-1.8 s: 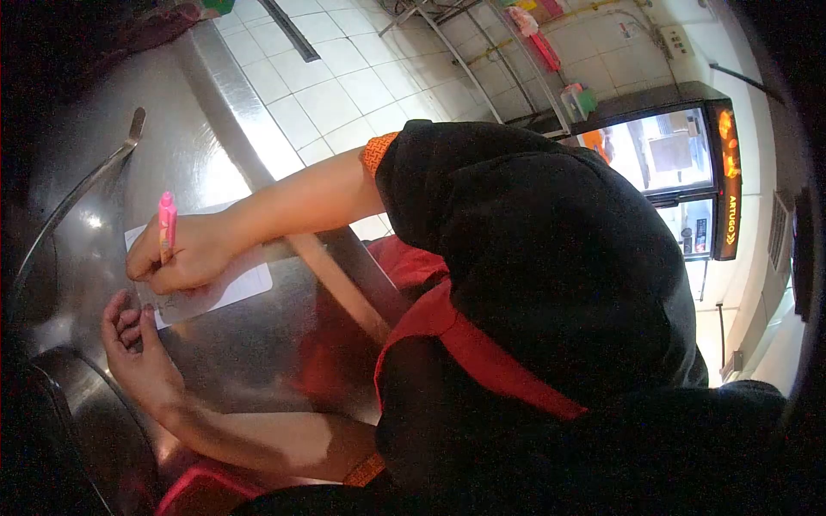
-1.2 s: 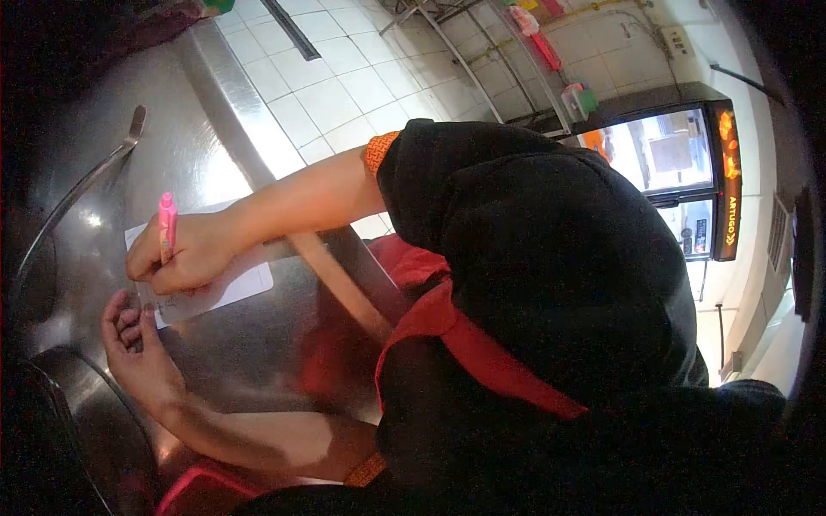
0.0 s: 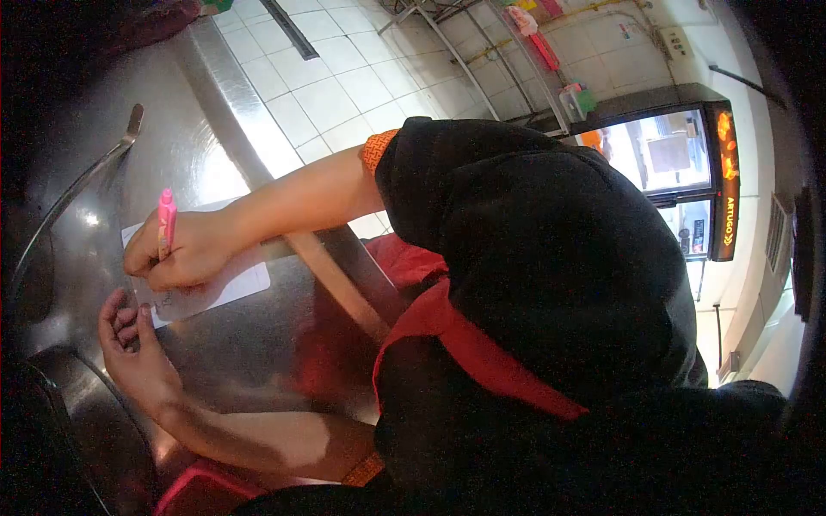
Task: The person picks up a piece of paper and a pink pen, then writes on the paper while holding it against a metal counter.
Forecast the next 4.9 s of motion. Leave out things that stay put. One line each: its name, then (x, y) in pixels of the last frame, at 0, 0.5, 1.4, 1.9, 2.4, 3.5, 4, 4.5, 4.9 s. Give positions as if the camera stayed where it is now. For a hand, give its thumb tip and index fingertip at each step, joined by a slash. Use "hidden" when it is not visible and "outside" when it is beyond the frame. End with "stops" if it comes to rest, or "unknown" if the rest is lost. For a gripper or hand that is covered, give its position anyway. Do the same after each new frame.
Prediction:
pink pen: (165, 224) (165, 225) (167, 222) (167, 221) (171, 225) (164, 234) (159, 233) (160, 192) (181, 160)
right hand: (160, 287)/(168, 270) (159, 290)/(174, 275) (158, 287)/(170, 271) (151, 284)/(164, 268) (160, 291)/(169, 276) (160, 304)/(165, 294) (155, 302)/(160, 296) (152, 288)/(164, 277) (136, 239)/(143, 233)

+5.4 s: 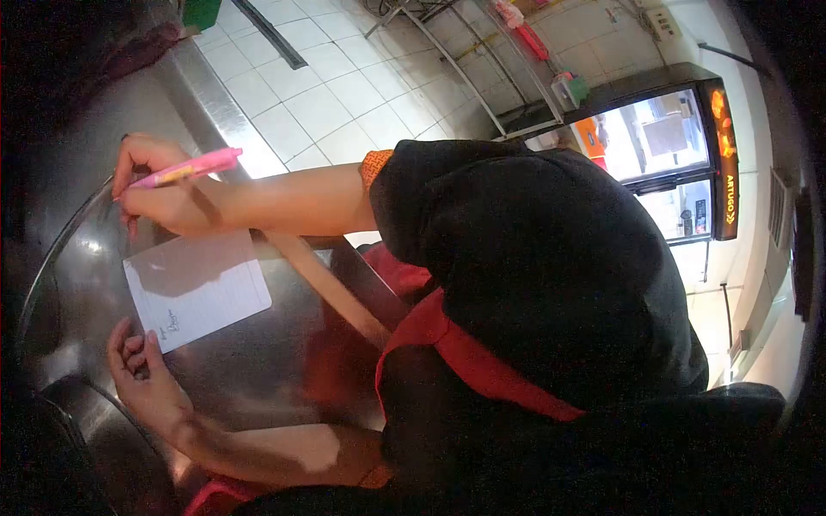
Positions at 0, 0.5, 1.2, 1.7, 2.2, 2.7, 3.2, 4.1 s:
pink pen: (181, 170) (171, 187) (169, 223) (176, 249) (174, 248) (175, 248) (178, 252) (173, 255)
right hand: (127, 206)/(126, 200) (129, 224)/(129, 209) (141, 277)/(139, 266) (174, 315)/(179, 300) (168, 312)/(173, 294) (170, 311)/(175, 296) (174, 319)/(179, 301) (173, 326)/(173, 311)

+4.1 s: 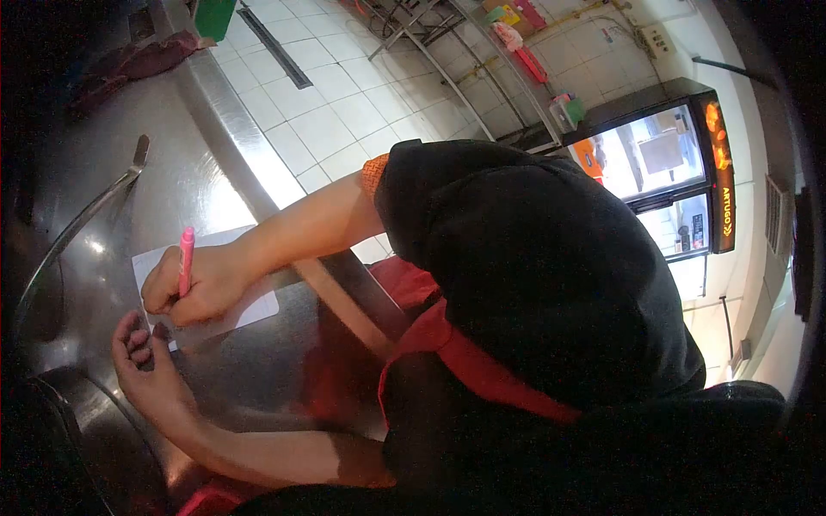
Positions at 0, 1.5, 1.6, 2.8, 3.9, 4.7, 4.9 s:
right hand: (182, 329)/(182, 315) (174, 316)/(183, 297) stops

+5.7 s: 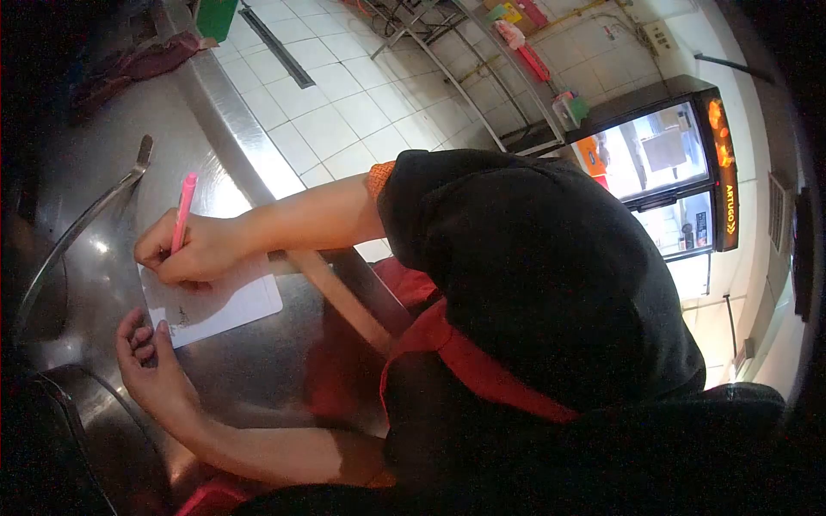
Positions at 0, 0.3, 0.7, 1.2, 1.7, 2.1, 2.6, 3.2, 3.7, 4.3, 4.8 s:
pink pen: (182, 214) (180, 226) (179, 231) (174, 229) (178, 229) (179, 231) (179, 230) (176, 225) stops

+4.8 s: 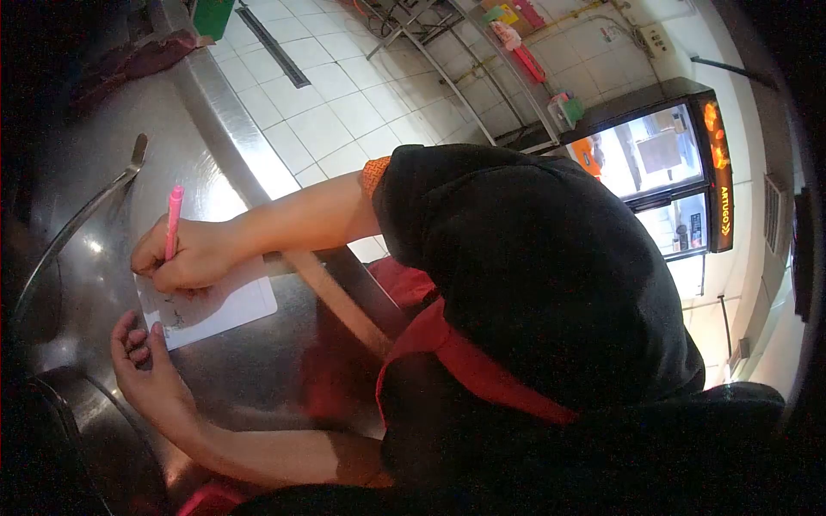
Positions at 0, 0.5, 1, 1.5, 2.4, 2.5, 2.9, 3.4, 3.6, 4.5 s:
pink pen: (173, 223) (173, 224) (169, 221) (173, 222) (174, 220) (176, 219) (177, 217) (176, 219) (178, 217) (188, 202)
right hand: (166, 290)/(180, 279) (165, 286)/(179, 275) (170, 290)/(182, 278) (166, 286)/(180, 278) (163, 282)/(179, 274) (164, 282)/(180, 274) (164, 282)/(180, 272) (163, 279)/(178, 271) (162, 278)/(178, 270) (163, 269)/(180, 262)

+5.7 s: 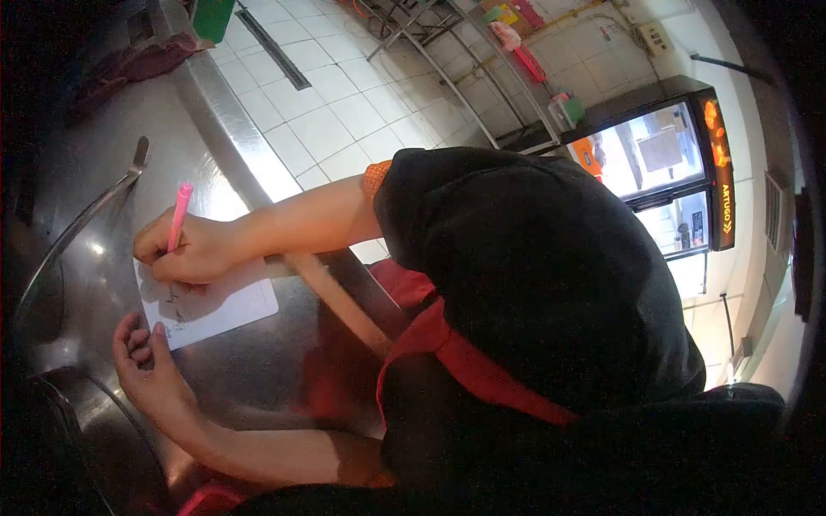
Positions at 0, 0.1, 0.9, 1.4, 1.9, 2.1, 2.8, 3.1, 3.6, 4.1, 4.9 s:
pink pen: (178, 219) (179, 218) (187, 220) (186, 243) (184, 233) (189, 217) (180, 224) (179, 225) (179, 225) (179, 226) (169, 226)
right hand: (162, 278)/(179, 268) (163, 277)/(180, 267) (167, 281)/(180, 273) (171, 295)/(177, 282) (165, 282)/(173, 269) (165, 275)/(177, 266) (162, 280)/(172, 266) (161, 276)/(173, 267) (160, 276)/(173, 265) (159, 282)/(172, 266) (163, 294)/(176, 283)

